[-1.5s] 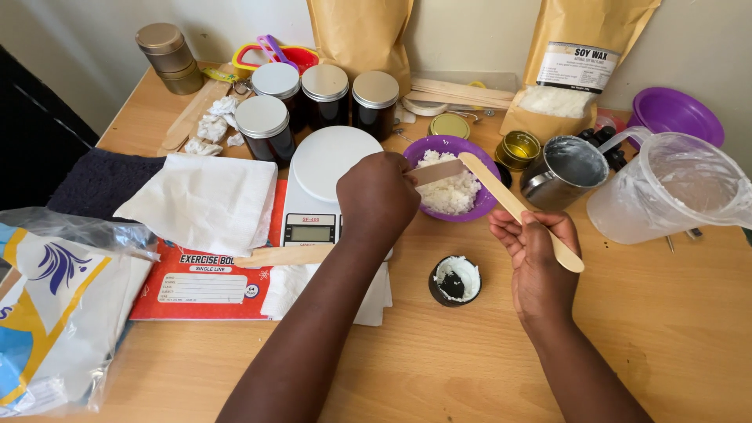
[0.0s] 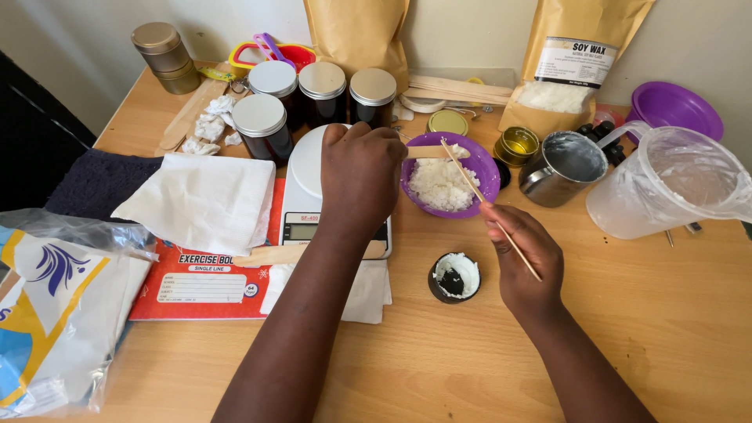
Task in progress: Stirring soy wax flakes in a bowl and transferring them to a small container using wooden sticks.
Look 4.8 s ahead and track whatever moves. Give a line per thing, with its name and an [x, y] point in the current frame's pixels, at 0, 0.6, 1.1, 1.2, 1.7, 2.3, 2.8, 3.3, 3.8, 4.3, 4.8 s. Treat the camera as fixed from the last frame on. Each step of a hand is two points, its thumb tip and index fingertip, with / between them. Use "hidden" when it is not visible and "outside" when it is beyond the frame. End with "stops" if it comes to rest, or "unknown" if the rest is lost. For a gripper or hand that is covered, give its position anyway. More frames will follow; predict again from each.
wooden craft stick: [425, 152] [425, 161] [430, 161] [434, 172] [422, 164] [412, 161] [421, 155] [419, 151] [423, 152] [418, 147] [418, 144]
wooden craft stick: [490, 209] [490, 208] [525, 198] [539, 192] [534, 209] [474, 221] [493, 207] [497, 204] [469, 214] [471, 214] [456, 221]
left hand: [389, 158]/[401, 159] [388, 163]/[400, 160] [388, 163]/[398, 166] [397, 173]/[407, 170] [393, 168]/[401, 158] [381, 166]/[382, 158] [386, 156]/[399, 151] [386, 147]/[397, 154] [389, 152]/[397, 155] [386, 145]/[393, 149] [384, 145]/[391, 146]
right hand: [493, 229]/[484, 207] [493, 226]/[486, 204] [537, 210]/[533, 186] [553, 207]/[553, 185] [550, 214]/[544, 199] [479, 241]/[465, 216] [499, 229]/[488, 199] [501, 221]/[492, 195] [476, 239]/[459, 214] [479, 241]/[465, 213] [464, 251]/[449, 225]

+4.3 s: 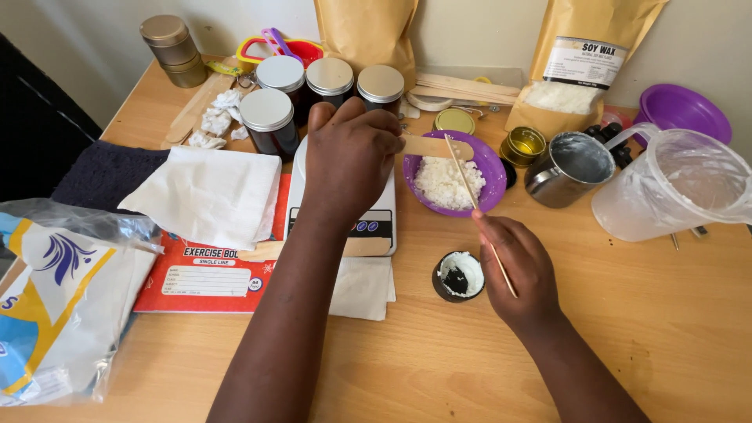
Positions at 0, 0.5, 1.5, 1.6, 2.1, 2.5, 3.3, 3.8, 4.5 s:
wooden craft stick: [427, 146] [427, 143] [431, 144] [436, 147] [433, 153] [433, 168] [445, 160] [432, 146] [437, 148]
wooden craft stick: [479, 214] [464, 220] [501, 201] [481, 210] [548, 194] [535, 203] [522, 188] [551, 197] [535, 204]
left hand: [395, 143]/[402, 146] [392, 143]/[400, 144] [394, 143]/[402, 144] [398, 144]/[406, 148] [398, 157]/[404, 157] [408, 162]/[412, 154] [419, 160]/[422, 153] [396, 155]/[407, 150] [399, 150]/[411, 158]
right hand: [486, 241]/[473, 212] [472, 250]/[457, 225] [507, 226]/[497, 197] [491, 238]/[476, 211] [559, 213]/[565, 189] [552, 214]/[546, 197] [552, 218]/[541, 203] [558, 216]/[561, 191] [545, 208]/[536, 194]

